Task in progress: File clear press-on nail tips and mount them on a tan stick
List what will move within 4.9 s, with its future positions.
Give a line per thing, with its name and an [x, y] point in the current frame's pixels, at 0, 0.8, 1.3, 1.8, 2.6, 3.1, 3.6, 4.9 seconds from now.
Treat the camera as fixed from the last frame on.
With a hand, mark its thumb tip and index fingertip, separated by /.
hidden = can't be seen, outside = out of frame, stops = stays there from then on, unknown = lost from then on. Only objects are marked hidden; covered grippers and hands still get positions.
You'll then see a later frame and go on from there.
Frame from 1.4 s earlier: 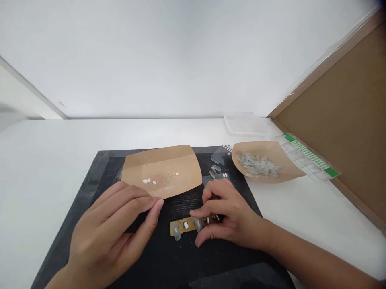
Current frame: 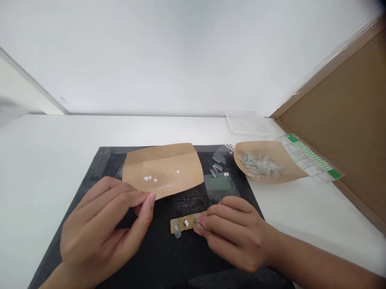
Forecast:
clear press-on nail tip: [213, 173] [213, 173] [213, 173] [213, 173] [213, 173] [213, 173] [214, 171] [154, 199]
left hand: [147, 195]/[150, 205] [146, 194]/[148, 204] [143, 193]/[145, 204] [142, 192]/[143, 202] [130, 186]/[141, 170] unknown
right hand: [202, 228]/[212, 238] [201, 227]/[214, 240] [201, 225]/[211, 236] [202, 224]/[204, 230] [236, 169]/[237, 173] [226, 174]/[224, 173] [217, 172]/[218, 174] [148, 206]/[156, 197]

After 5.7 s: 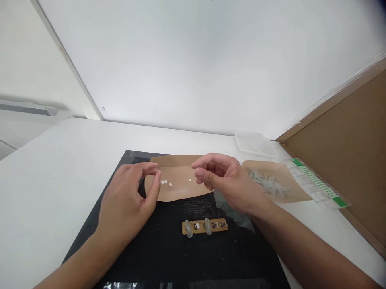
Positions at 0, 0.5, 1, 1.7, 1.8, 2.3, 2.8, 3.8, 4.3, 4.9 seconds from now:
black nail file: hidden [143, 173] [145, 178] [170, 176] [180, 186] [181, 192] [178, 193] [175, 191] [180, 185] [175, 186]
clear press-on nail tip: [195, 169] [203, 167] [201, 168] [201, 182] [200, 182] [193, 184] [194, 180] [189, 186] [200, 171] [199, 173]
left hand: [160, 175]/[157, 169] [143, 182]/[136, 191] [140, 186]/[139, 187] [172, 185]/[175, 175] [183, 194]/[188, 188] [185, 194]/[188, 205] [183, 195]/[186, 209] [180, 197]/[179, 213] [178, 194]/[185, 187] [174, 190]/[179, 181]
right hand: [192, 174]/[192, 171] [205, 163]/[201, 160] [200, 165]/[203, 174] [203, 181]/[208, 190] [203, 181]/[207, 190] [197, 184]/[201, 193] [198, 181]/[204, 192] [195, 181]/[201, 193] [203, 173]/[207, 176] [200, 176]/[203, 173]

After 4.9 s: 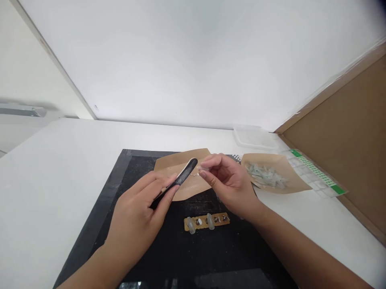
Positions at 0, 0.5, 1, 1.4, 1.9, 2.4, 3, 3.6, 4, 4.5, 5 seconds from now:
black nail file: [176, 183] [177, 185] [178, 188] [177, 190] [177, 188] [175, 187] [174, 187] [175, 187] [177, 189] [179, 192] [177, 192]
clear press-on nail tip: [199, 169] [194, 174] [191, 175] [187, 184] [190, 178] [192, 175] [192, 173] [189, 177] [193, 179] [194, 176] [184, 185]
left hand: [175, 187]/[179, 178] [179, 189]/[181, 188] [178, 193]/[182, 201] [177, 194]/[180, 206] [179, 193]/[182, 204] [176, 191]/[181, 199] [176, 190]/[183, 186] [177, 191]/[183, 182] [178, 194]/[189, 185] [178, 196]/[191, 190] [178, 195]/[190, 196]
right hand: [201, 172]/[204, 168] [197, 177]/[198, 178] [198, 177]/[199, 188] [195, 180]/[197, 192] [196, 177]/[198, 189] [195, 174]/[197, 178] [195, 174]/[192, 171] [193, 178]/[190, 176] [195, 178]/[196, 179] [196, 175]/[199, 182] [189, 179]/[196, 190]

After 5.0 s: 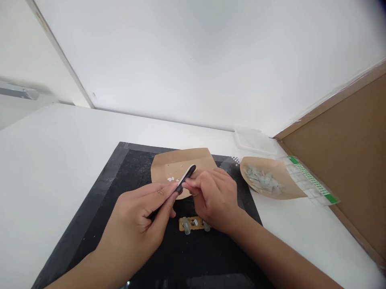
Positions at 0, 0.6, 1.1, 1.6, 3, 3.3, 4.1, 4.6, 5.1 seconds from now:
tan nail holder stick: [201, 223] [201, 223] [201, 223] [201, 223] [201, 223] [201, 223] [201, 223] [202, 219] [202, 214]
black nail file: [175, 191] [172, 190] [149, 166] [133, 163] [137, 165] stops
clear press-on nail tip: [183, 184] [182, 179] [200, 179] [216, 196] [220, 219] [218, 220] [216, 221] [215, 215] [214, 211]
left hand: [176, 194]/[188, 195] [177, 194]/[179, 211] [151, 171]/[154, 163] [136, 166]/[137, 152] [140, 168]/[138, 157] [140, 168]/[137, 158] [140, 170]/[138, 161] stops
right hand: [188, 178]/[195, 190] [186, 176]/[194, 188] [201, 178]/[207, 183] [216, 199]/[230, 207] [216, 232]/[228, 222] [215, 229]/[225, 225] [213, 225]/[224, 228] [216, 222]/[225, 225] [216, 221]/[222, 221]

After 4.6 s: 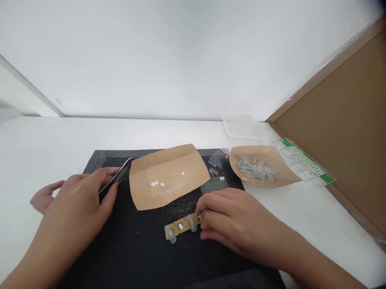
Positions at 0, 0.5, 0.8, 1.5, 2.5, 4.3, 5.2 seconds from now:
clear press-on nail tip: [201, 218] [199, 214] [196, 212] [194, 211] [193, 211] [195, 223] [195, 223]
right hand: [200, 227]/[212, 228] [201, 226]/[208, 224] [202, 224]/[203, 220] [199, 218]/[199, 216] [197, 212]/[207, 219] [205, 199]/[201, 195] [209, 202]/[205, 191]

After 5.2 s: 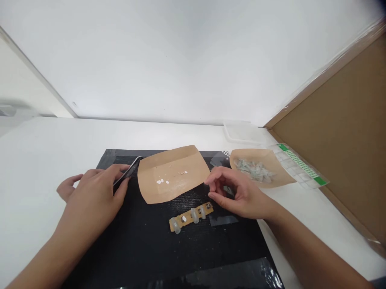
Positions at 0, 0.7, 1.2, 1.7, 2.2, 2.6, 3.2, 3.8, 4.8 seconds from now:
black nail file: [127, 173] [126, 174] [126, 173] [126, 173] [126, 174] [126, 173] [127, 171] [131, 175] [154, 189]
clear press-on nail tip: [215, 171] [215, 171] [215, 171] [215, 171] [215, 171] [215, 171] [215, 171] [213, 171] [195, 194]
left hand: [126, 176]/[127, 168] [127, 176]/[127, 169] [128, 176]/[128, 169] [127, 177]/[127, 168] [128, 176]/[127, 169] [128, 176]/[127, 169] [132, 172]/[131, 167] [132, 175]/[137, 168] [156, 194]/[162, 187]
right hand: [212, 196]/[208, 187] [211, 210]/[205, 202] [210, 207]/[205, 200] [210, 205]/[202, 194] [208, 201]/[202, 196] [212, 211]/[205, 200] [227, 173]/[227, 176] [217, 171]/[219, 172] [201, 194]/[196, 193]

